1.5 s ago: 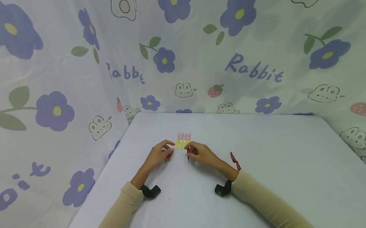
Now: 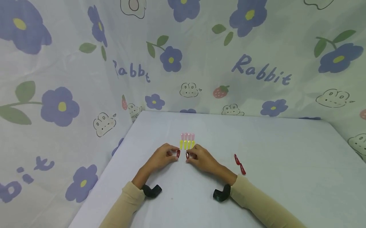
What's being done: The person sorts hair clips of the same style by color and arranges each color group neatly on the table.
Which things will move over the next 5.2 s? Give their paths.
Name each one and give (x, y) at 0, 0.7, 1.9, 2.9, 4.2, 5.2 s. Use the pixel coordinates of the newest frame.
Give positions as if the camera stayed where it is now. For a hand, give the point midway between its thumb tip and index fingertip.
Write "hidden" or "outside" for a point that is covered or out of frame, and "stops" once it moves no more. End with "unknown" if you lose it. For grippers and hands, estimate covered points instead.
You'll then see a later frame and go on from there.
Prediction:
right hand: (183, 159) (181, 157) (180, 156) (181, 155) (234, 153) (237, 163)

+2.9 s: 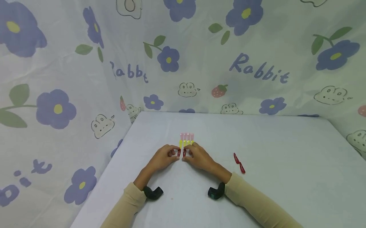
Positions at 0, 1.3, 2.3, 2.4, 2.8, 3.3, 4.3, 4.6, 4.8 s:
red snap hair clip: (236, 158) (236, 158) (236, 156) (236, 155) (235, 156) (237, 144) (227, 142) (223, 140) (221, 139)
right hand: (180, 155) (233, 152) (236, 162) (236, 161) (236, 160) (237, 149) (223, 138) (219, 138) (216, 138)

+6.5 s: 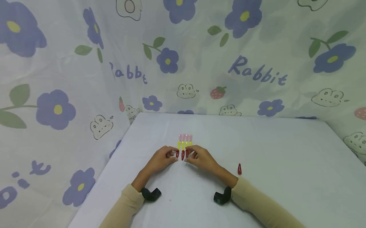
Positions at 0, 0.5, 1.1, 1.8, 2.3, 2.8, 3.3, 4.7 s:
right hand: (182, 156) (182, 157) (182, 157) (182, 156) (182, 156) (182, 155) (193, 156) (238, 176)

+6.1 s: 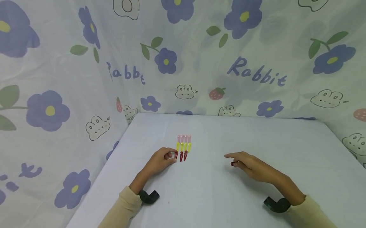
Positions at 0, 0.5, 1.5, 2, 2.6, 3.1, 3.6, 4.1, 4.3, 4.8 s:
red snap hair clip: (234, 163) (231, 165) (227, 162) (225, 159) (215, 156) (202, 153) (194, 153) (192, 154) stops
right hand: (229, 165) (227, 166) (223, 167) (220, 162) (211, 158) (198, 156) (188, 155) (186, 157) stops

